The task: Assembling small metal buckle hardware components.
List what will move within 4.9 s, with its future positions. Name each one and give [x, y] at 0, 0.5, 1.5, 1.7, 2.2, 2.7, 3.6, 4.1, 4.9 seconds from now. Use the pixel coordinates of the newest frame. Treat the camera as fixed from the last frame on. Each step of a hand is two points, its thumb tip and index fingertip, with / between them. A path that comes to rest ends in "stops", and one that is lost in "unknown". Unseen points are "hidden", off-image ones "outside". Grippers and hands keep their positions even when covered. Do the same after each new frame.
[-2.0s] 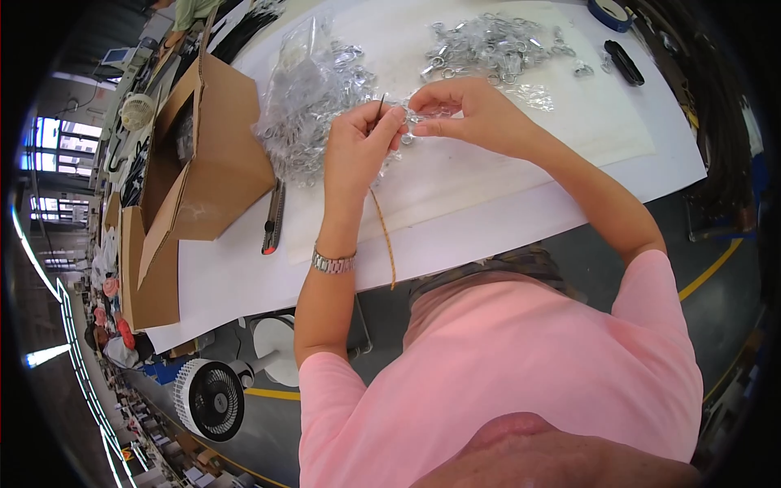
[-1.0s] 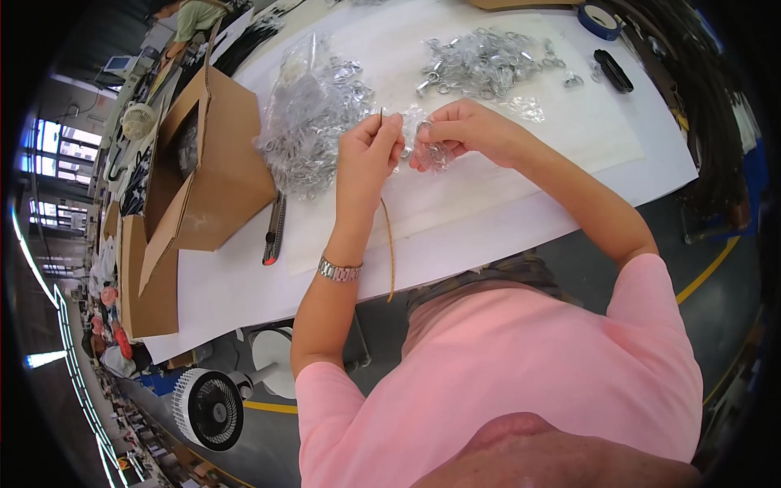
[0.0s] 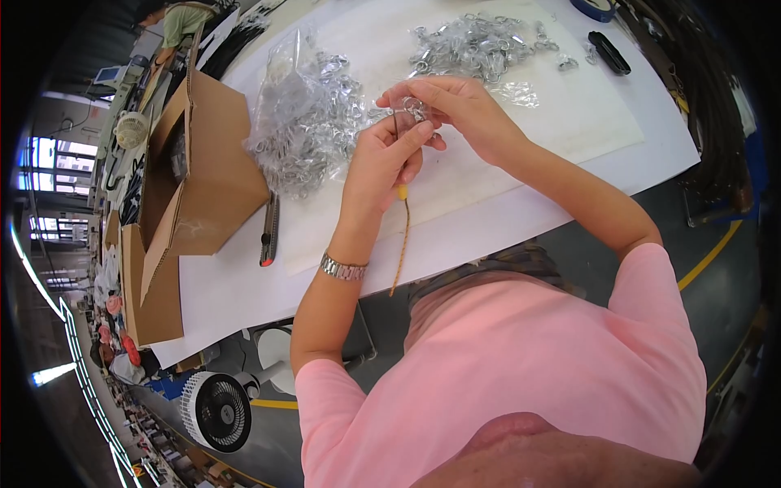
yellow-handled awl with cord: [400, 173] [379, 168] [388, 160] [382, 169] [367, 160] [362, 168] [373, 170] [349, 161] [385, 164]
silver snap hook with clear sleeve: [415, 111] [400, 112] [408, 103] [413, 106] [402, 125] [393, 115] [405, 117] hidden hidden
left hand: [428, 123]/[436, 129] [406, 123]/[409, 121] [407, 113]/[401, 98] [402, 111]/[409, 100] [393, 114]/[393, 118] [374, 111]/[393, 113] [402, 128]/[414, 118] [363, 108]/[377, 105] [418, 123]/[408, 111]
right hand: [416, 86]/[393, 98] [433, 75]/[413, 85] [422, 92]/[401, 102] [420, 90]/[405, 101] [406, 133]/[410, 142] [411, 122]/[420, 142] [420, 120]/[426, 136] [442, 52]/[423, 64] [441, 109]/[441, 109]

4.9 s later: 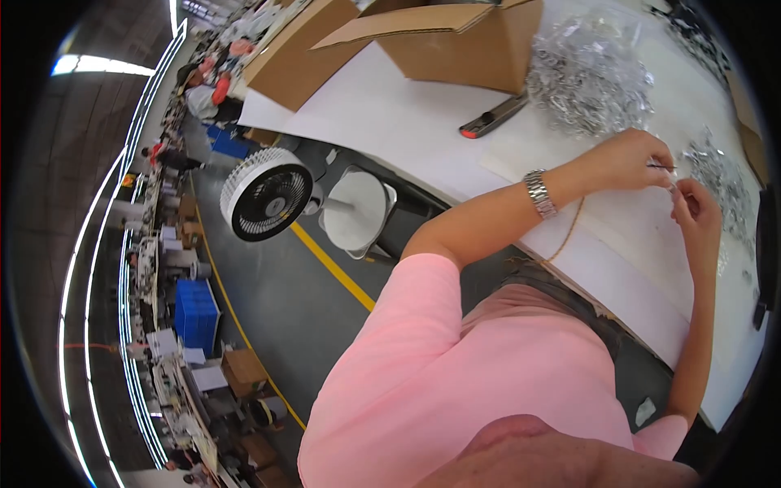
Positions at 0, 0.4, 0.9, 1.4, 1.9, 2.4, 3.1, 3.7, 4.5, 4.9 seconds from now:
yellow-handled awl with cord: [617, 174] [630, 171] [617, 154] [622, 163] [622, 173] [624, 168] [627, 177] [627, 196] [624, 170] [630, 177]
silver snap hook with clear sleeve: [675, 184] [672, 177] [668, 168] [670, 172] [673, 192] [668, 194] [677, 181] [673, 182] [670, 161] [677, 167]
left hand: [666, 183]/[665, 167] [676, 186]/[664, 200] [661, 145]/[661, 156] [664, 159]/[654, 172] [669, 177]/[648, 188] [664, 177]/[654, 180] [670, 175]/[667, 175] [670, 189]/[672, 193] [664, 149]/[665, 150] [673, 169]/[673, 154]
right hand: [678, 192]/[676, 191] [689, 184]/[682, 181] [683, 176]/[673, 171] [680, 175]/[675, 183] [679, 182]/[669, 187] [666, 190]/[662, 204] [693, 162]/[672, 157] [705, 166]/[684, 149] [703, 169]/[686, 158] [698, 171]/[679, 158]

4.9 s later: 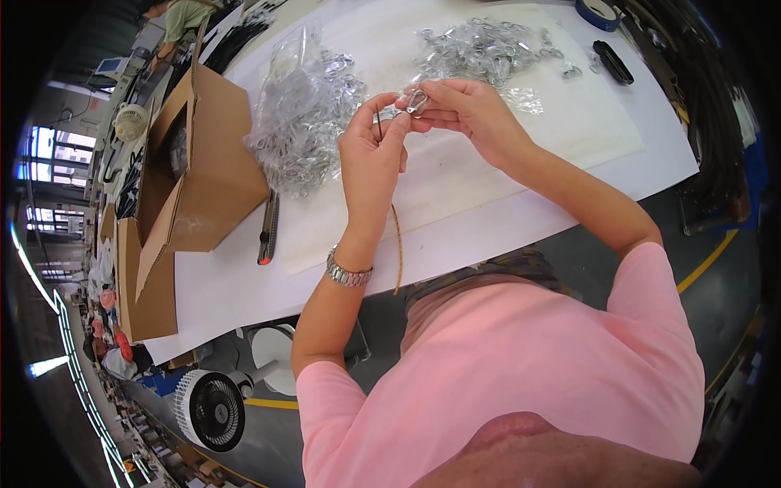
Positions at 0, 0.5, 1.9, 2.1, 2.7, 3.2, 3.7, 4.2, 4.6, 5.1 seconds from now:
yellow-handled awl with cord: [386, 163] [388, 172] [373, 168] [374, 167] [367, 157] [344, 154] [357, 157] [356, 169] [365, 173] [366, 172]
silver snap hook with clear sleeve: [414, 104] [406, 103] [409, 120] [406, 123] [447, 63] hidden hidden hidden hidden hidden
silver snap hook with clear sleeve: hidden hidden hidden hidden hidden hidden [395, 111] [404, 125] [423, 143] [423, 136]
left hand: [408, 113]/[402, 99] [413, 111]/[418, 101] [402, 134]/[418, 114] [405, 133]/[422, 113] [381, 115]/[394, 105] [349, 103]/[364, 101] [381, 108]/[388, 109] [381, 110]/[377, 121] [398, 115]/[394, 130] [398, 122]/[393, 132]
right hand: [431, 84]/[412, 93] [418, 98]/[404, 115] [419, 119]/[427, 133] [418, 117]/[429, 131] [458, 51]/[446, 62] [407, 104]/[403, 94] [407, 103]/[409, 113] [415, 114]/[421, 131] [410, 134]/[414, 142] [411, 132]/[416, 140]

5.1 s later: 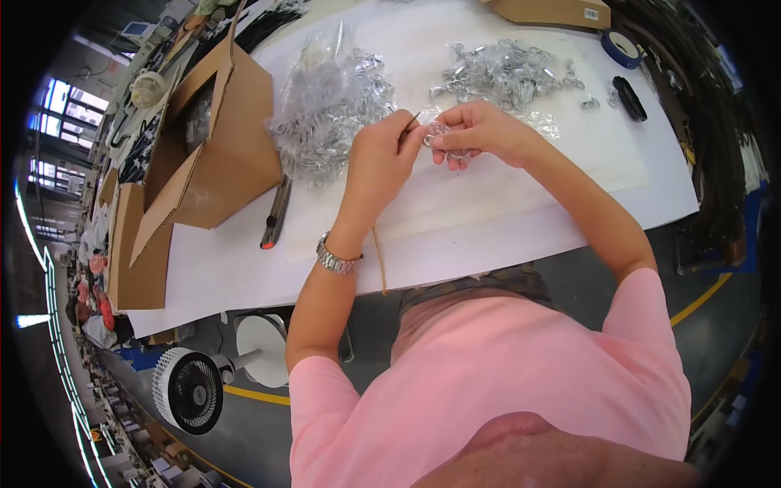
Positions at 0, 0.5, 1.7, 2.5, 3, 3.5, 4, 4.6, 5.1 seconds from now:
yellow-handled awl with cord: [384, 171] [388, 165] [403, 173] [398, 172] [388, 167] [389, 160] [389, 160] [389, 173] [393, 164]
silver snap hook with clear sleeve: [444, 144] [447, 151] [432, 117] [431, 118] [436, 134] [438, 148] [431, 137] [443, 141] [430, 127]
left hand: [423, 128]/[416, 137] [433, 130]/[428, 142] [426, 126]/[432, 122] [431, 126]/[423, 110] [416, 118]/[429, 118] [435, 136]/[428, 135] [432, 130]/[429, 128] [435, 136]/[430, 130] [409, 122]/[423, 112]
right hand: [434, 138]/[437, 147] [436, 148]/[436, 157] [448, 94]/[432, 108] [448, 107]/[426, 115] [436, 116]/[428, 140] [435, 134]/[432, 157] [439, 143]/[434, 157] [449, 123]/[438, 138] [445, 126]/[447, 132]

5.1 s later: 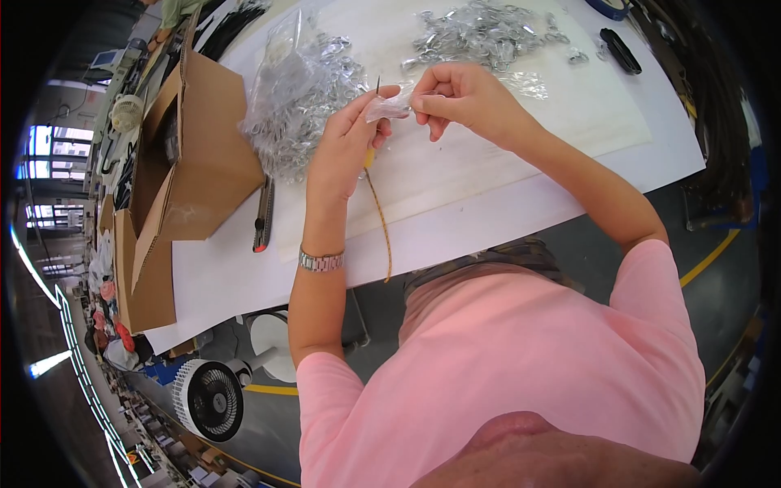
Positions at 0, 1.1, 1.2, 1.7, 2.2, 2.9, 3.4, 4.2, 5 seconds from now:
yellow-handled awl with cord: [370, 149] [383, 150] [382, 150] [335, 145] [336, 144] [340, 145] stops
silver snap hook with clear sleeve: [403, 105] [414, 93] [408, 95] hidden hidden hidden hidden hidden hidden
left hand: [379, 103]/[395, 89] [406, 107]/[419, 83] [403, 105]/[414, 85] [327, 88]/[344, 79] [351, 86]/[354, 80] [373, 94]/[373, 95] [371, 90]/[369, 113] [374, 96]/[370, 103] [368, 93]/[364, 104]
right hand: [417, 102]/[421, 108] [417, 87]/[418, 93] [416, 91]/[414, 93] [424, 87]/[415, 65] [393, 78]/[397, 87] [397, 96]/[399, 95] [396, 107]/[400, 108] [399, 115]/[405, 127] [398, 108]/[397, 117]

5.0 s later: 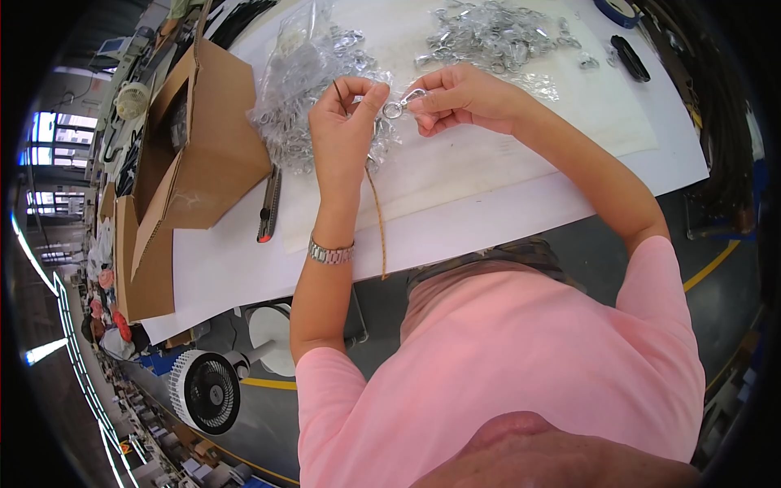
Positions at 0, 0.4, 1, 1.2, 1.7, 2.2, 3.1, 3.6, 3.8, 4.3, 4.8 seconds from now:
yellow-handled awl with cord: [355, 134] [361, 139] [369, 148] [370, 156] [370, 149] [399, 156] [371, 146] [372, 145] [375, 148] [375, 151] [365, 149]
silver snap hook with clear sleeve: [404, 102] [397, 94] [420, 108] [424, 113] [435, 99] [419, 89] [403, 94] [407, 84] [414, 86] stops
left hand: [382, 85]/[378, 96] [375, 81]/[371, 91] [411, 107]/[408, 116] [412, 104]/[410, 128] [401, 96]/[401, 92] [424, 99]/[436, 107] [388, 86]/[400, 87] [393, 87]/[397, 86] [403, 93]/[403, 100] [399, 93]/[400, 102] [398, 95]/[408, 96]
right hand: [413, 101]/[411, 110] [416, 87]/[419, 93] [426, 96]/[428, 104] [427, 104]/[429, 112] [423, 96]/[426, 112] [422, 65]/[399, 87] [434, 55]/[417, 71] [431, 59]/[414, 76] [433, 61]/[411, 75] [423, 58]/[392, 82] [414, 69]/[388, 93]

